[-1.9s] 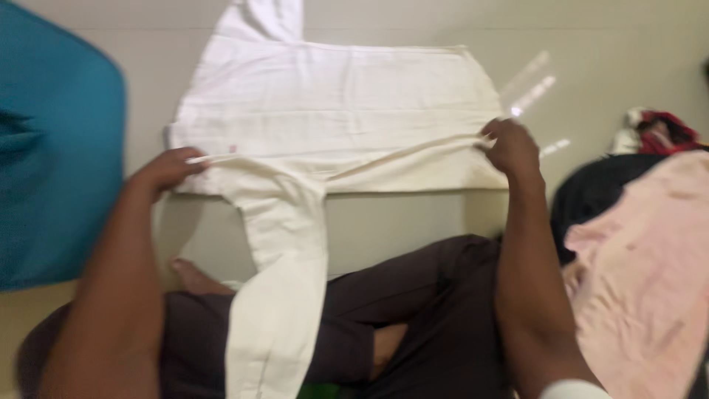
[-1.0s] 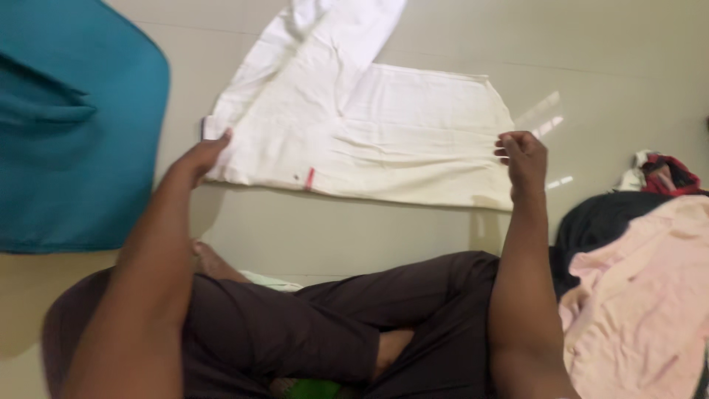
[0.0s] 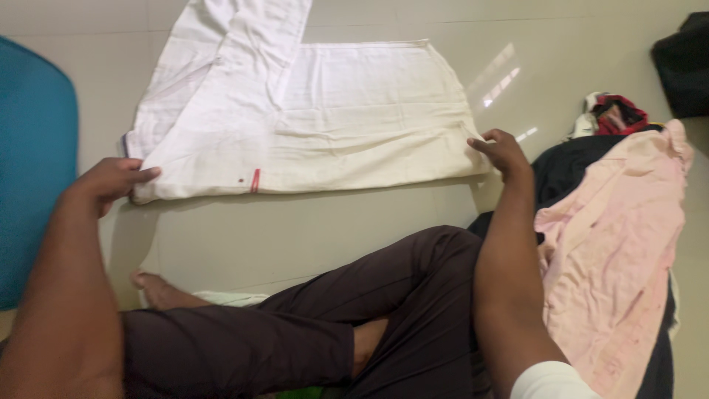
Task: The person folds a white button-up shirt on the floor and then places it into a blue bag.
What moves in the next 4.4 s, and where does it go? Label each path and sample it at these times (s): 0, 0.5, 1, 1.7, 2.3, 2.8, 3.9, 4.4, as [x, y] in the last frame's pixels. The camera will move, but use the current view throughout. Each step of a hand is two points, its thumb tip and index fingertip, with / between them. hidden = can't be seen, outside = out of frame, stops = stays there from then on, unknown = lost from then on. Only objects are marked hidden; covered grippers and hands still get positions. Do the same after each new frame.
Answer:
left hand: [155, 175]/[146, 172] [148, 179]/[143, 178] [135, 166]/[128, 163] [157, 202]/[136, 209] [165, 217]/[146, 211] [271, 177]/[249, 138] [245, 161]/[200, 143] [243, 162]/[204, 140]
right hand: [470, 145]/[481, 145] [460, 155]/[470, 149] [458, 155]/[467, 146] [458, 149]/[473, 141] [478, 135]/[486, 134] [390, 150]/[399, 118] [362, 166]/[378, 131] [321, 172]/[323, 139]

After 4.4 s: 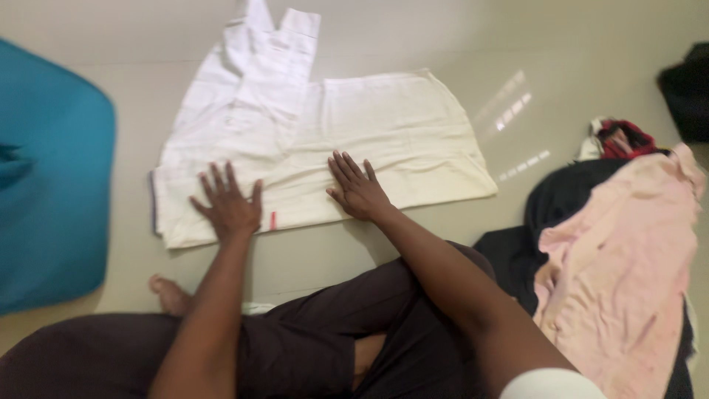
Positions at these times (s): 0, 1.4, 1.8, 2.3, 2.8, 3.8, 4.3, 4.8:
white button-up shirt: [312, 150] [308, 159] [313, 154] [312, 151] [306, 157] [290, 156] [302, 157] [308, 159]
left hand: [260, 181]/[226, 161] [250, 171]/[223, 164] [267, 89]/[240, 72] [296, 66]/[276, 56] [230, 252]/[231, 214] [184, 197]/[185, 180] [186, 220]/[186, 210] [246, 225]/[228, 197]
right hand: [332, 191]/[334, 160] [352, 201]/[363, 187] [333, 193]/[345, 181] [352, 174]/[361, 164] [397, 176]/[408, 181] [419, 123]/[406, 114] [440, 122]/[442, 101] [448, 176]/[456, 163]

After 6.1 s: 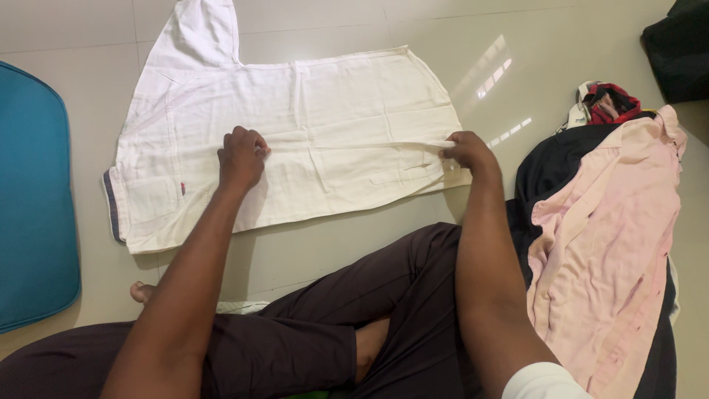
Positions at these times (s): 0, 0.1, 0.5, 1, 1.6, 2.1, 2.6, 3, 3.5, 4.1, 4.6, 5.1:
white button-up shirt: [288, 142] [287, 143] [291, 138] [284, 144] [273, 149] stops
left hand: [267, 149]/[263, 147] [265, 145]/[258, 144] [266, 143]/[261, 143] [328, 179]/[320, 155] [197, 180]/[166, 163] [170, 182]/[126, 183] [263, 176]/[234, 151] [261, 175]/[233, 150] [264, 174]/[236, 147] [290, 172]/[265, 143] [303, 180]/[276, 150] [230, 169]/[202, 147]
right hand: [441, 156]/[444, 148] [443, 153]/[445, 147] [441, 146]/[448, 140] [392, 145]/[396, 127] [340, 171]/[342, 139] [348, 163]/[352, 133] [387, 149]/[392, 120] [389, 145]/[402, 114] [375, 158]/[382, 124] [375, 155]/[381, 122] [339, 164]/[341, 130] [341, 168]/[346, 134]

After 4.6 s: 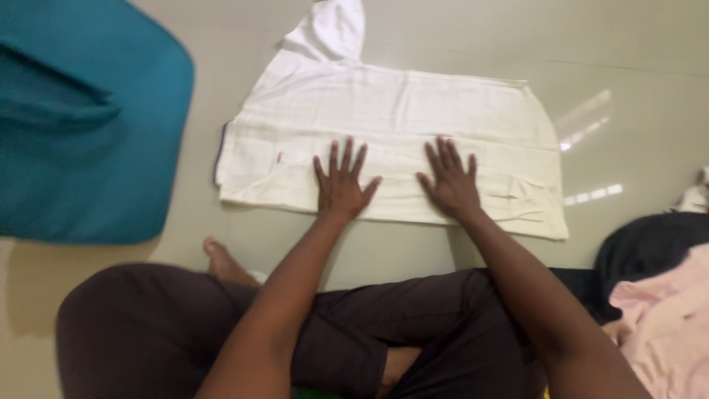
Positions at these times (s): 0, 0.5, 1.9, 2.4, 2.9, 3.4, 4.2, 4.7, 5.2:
white button-up shirt: [385, 142] [385, 142] [385, 142] [385, 142] [385, 142] [386, 155] [386, 180] [369, 226] [377, 222]
left hand: [378, 180]/[361, 146] [318, 153]/[298, 126] [379, 213]/[367, 175] [379, 211]/[370, 173] [379, 189]/[361, 155] [275, 61]/[238, 44] [265, 92]/[257, 94] [252, 182]/[249, 177] [243, 164]/[237, 164]
right hand: [417, 175]/[428, 142] [416, 179]/[431, 148] [449, 197]/[461, 175] [505, 141]/[503, 144] [491, 112]/[498, 101] [505, 119]/[504, 84] [527, 157]/[534, 151] [531, 211]/[536, 206] [547, 217]/[545, 214]

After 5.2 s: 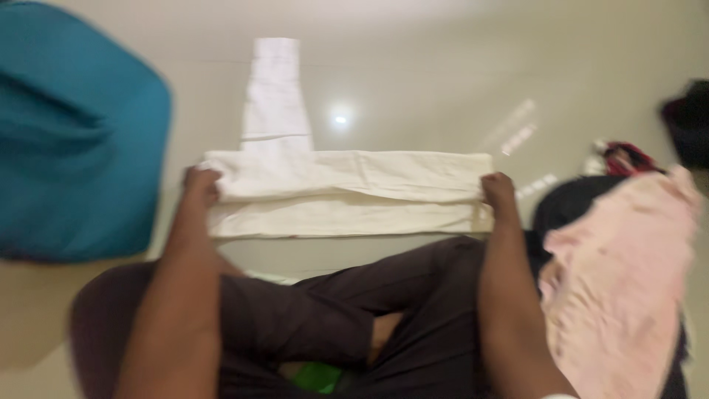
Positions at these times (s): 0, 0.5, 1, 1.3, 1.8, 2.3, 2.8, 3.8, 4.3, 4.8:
white button-up shirt: [341, 191] [334, 189] [337, 189] [336, 186] [335, 184] [332, 183] [331, 183] [335, 181] [335, 175] [331, 163]
left hand: [221, 171]/[215, 172] [218, 171]/[204, 155] [214, 172]/[211, 151] [216, 167]/[205, 147] [278, 167]/[253, 144] [279, 169]/[253, 146] [221, 156]/[200, 147] [218, 160]/[182, 156] [271, 161]/[242, 141] [269, 153]/[243, 135]
right hand: [481, 180]/[479, 179] [473, 172]/[486, 169] [487, 163]/[485, 162] [478, 163]/[492, 153] [348, 174]/[349, 147] [484, 146]/[495, 142] [475, 158]/[492, 158] [461, 174]/[482, 157] [375, 162]/[387, 138] [348, 150]/[359, 122]

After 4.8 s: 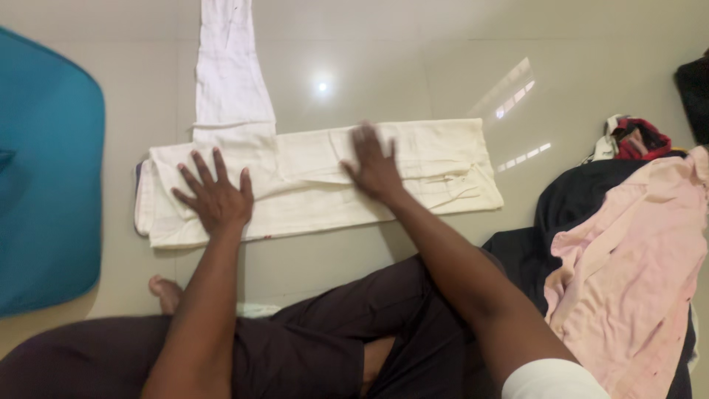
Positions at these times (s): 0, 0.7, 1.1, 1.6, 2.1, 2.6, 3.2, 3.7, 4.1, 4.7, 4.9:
white button-up shirt: [312, 181] [312, 181] [312, 181] [312, 181] [312, 181] [312, 181] [312, 181] [325, 190] [328, 196] [326, 224] [322, 216]
left hand: [247, 171]/[214, 150] [247, 170]/[217, 148] [245, 171]/[215, 148] [248, 169]/[219, 145] [258, 166]/[228, 143] [211, 185]/[175, 173] [186, 207]/[179, 200] [247, 90]/[203, 73] [270, 64]/[256, 48] [189, 272]/[171, 238] [204, 230]/[187, 201]
right hand: [341, 162]/[353, 127] [455, 132]/[479, 117] [438, 139]/[454, 114] [376, 172]/[379, 142] [440, 149]/[459, 129] [366, 199]/[377, 172] [324, 238]/[327, 224] [292, 235]/[294, 204] [316, 191]/[315, 184] [389, 215]/[407, 206] [396, 221]/[400, 206]

